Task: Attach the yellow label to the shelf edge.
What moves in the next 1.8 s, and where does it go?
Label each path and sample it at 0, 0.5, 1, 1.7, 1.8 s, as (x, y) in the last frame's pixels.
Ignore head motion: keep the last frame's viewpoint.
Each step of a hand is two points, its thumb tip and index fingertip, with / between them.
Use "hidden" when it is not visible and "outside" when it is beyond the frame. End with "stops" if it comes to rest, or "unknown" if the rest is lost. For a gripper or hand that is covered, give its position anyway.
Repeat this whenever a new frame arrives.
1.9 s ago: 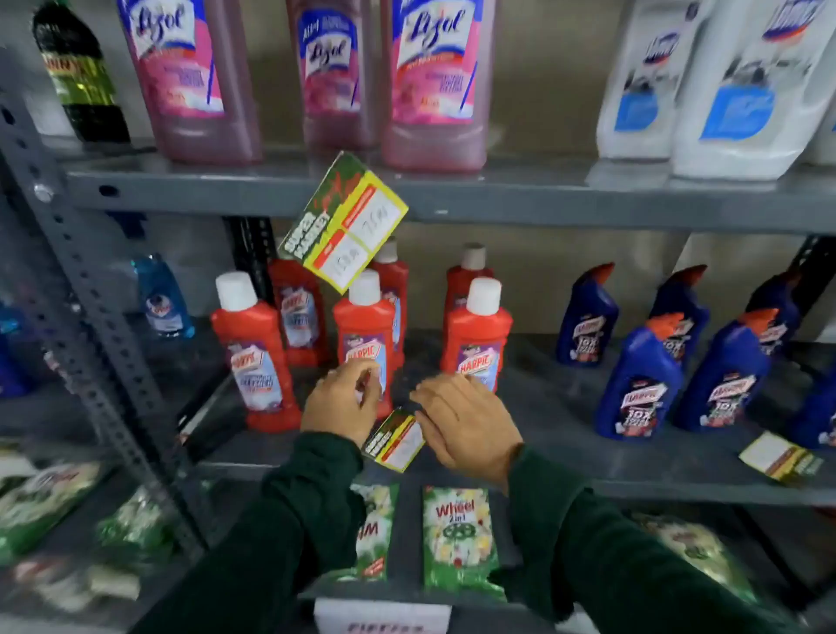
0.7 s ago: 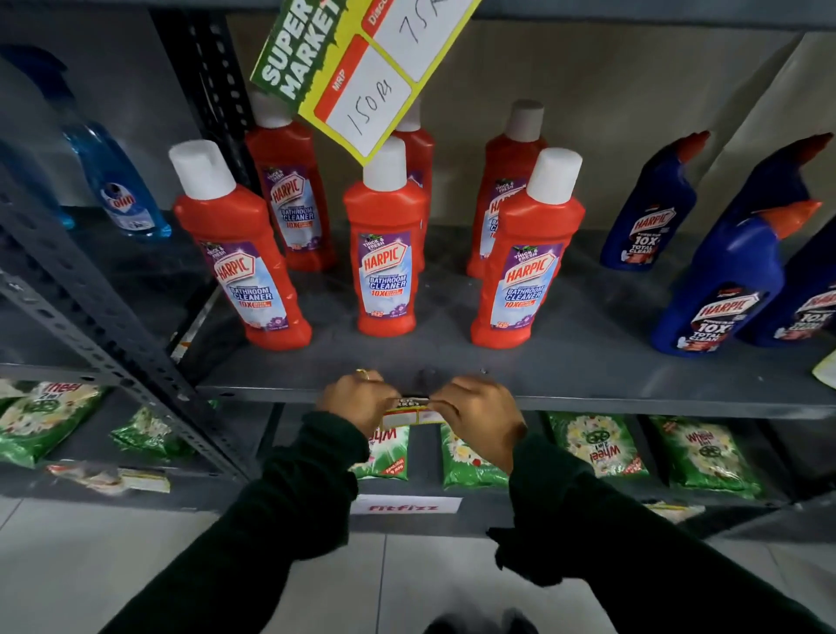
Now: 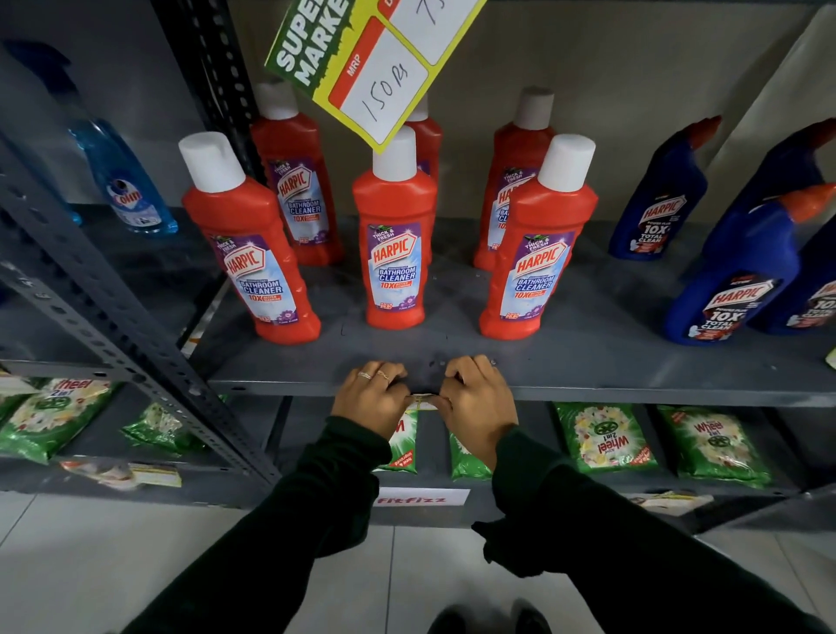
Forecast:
left hand: (401, 408)/(394, 423) (402, 397)/(392, 408) (417, 375)/(410, 360) (413, 390)/(400, 397) (419, 383)/(402, 396)
right hand: (440, 403)/(454, 400) (437, 398)/(449, 398) (434, 387)/(447, 360) (431, 411)/(453, 387) (432, 408)/(454, 385)

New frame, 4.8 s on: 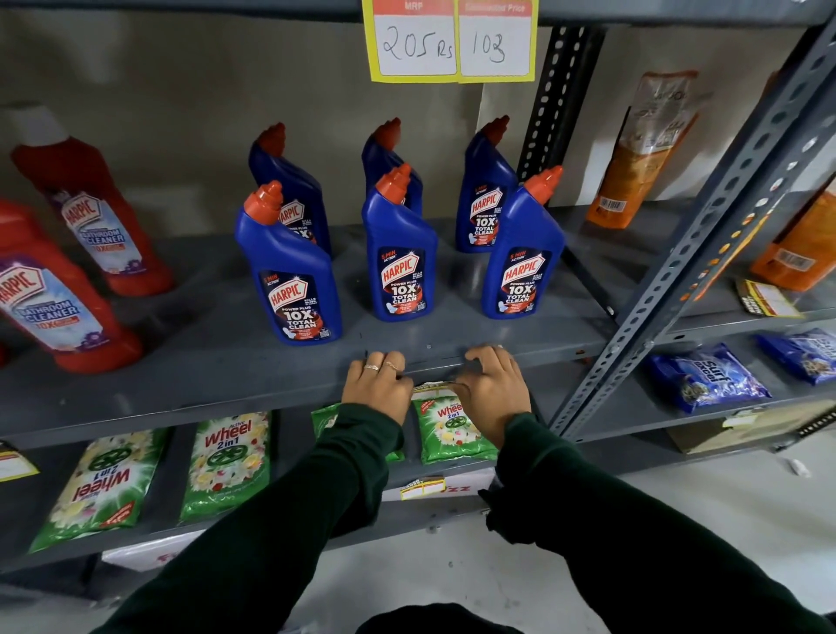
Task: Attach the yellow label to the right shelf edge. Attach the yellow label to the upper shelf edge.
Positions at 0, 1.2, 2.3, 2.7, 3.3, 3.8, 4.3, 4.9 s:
yellow supermarket price label: (434, 390) (437, 384) (431, 389) (367, 400) (152, 438) stops
left hand: (398, 425)/(396, 416) (419, 369)/(418, 349) (419, 362)/(422, 348) (320, 345)/(334, 335) outside outside outside outside
right hand: (457, 394)/(465, 396) (447, 368)/(461, 347) (447, 366)/(466, 352) (371, 360)/(384, 350) outside outside outside outside

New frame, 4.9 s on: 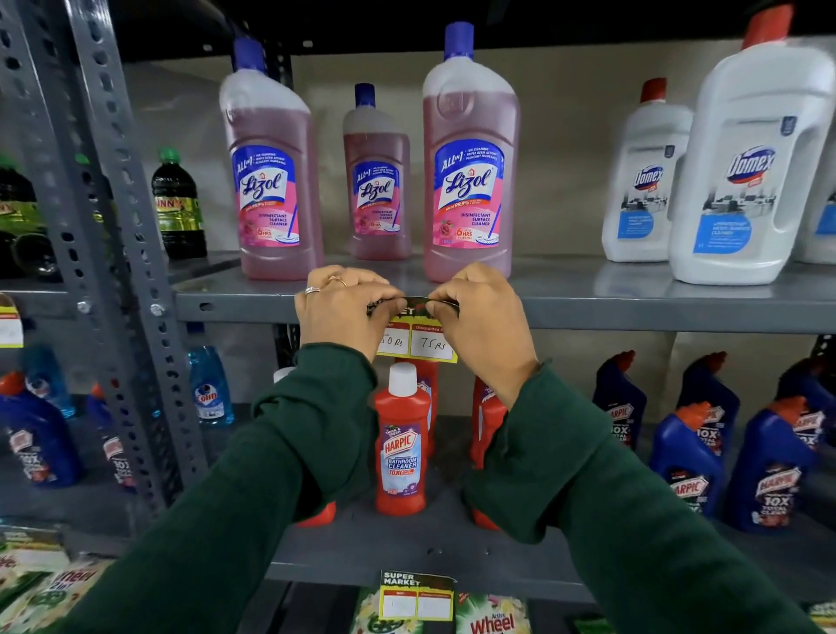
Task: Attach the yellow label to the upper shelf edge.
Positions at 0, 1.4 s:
right hand: (433, 298)/(433, 294) (449, 295)/(455, 298)

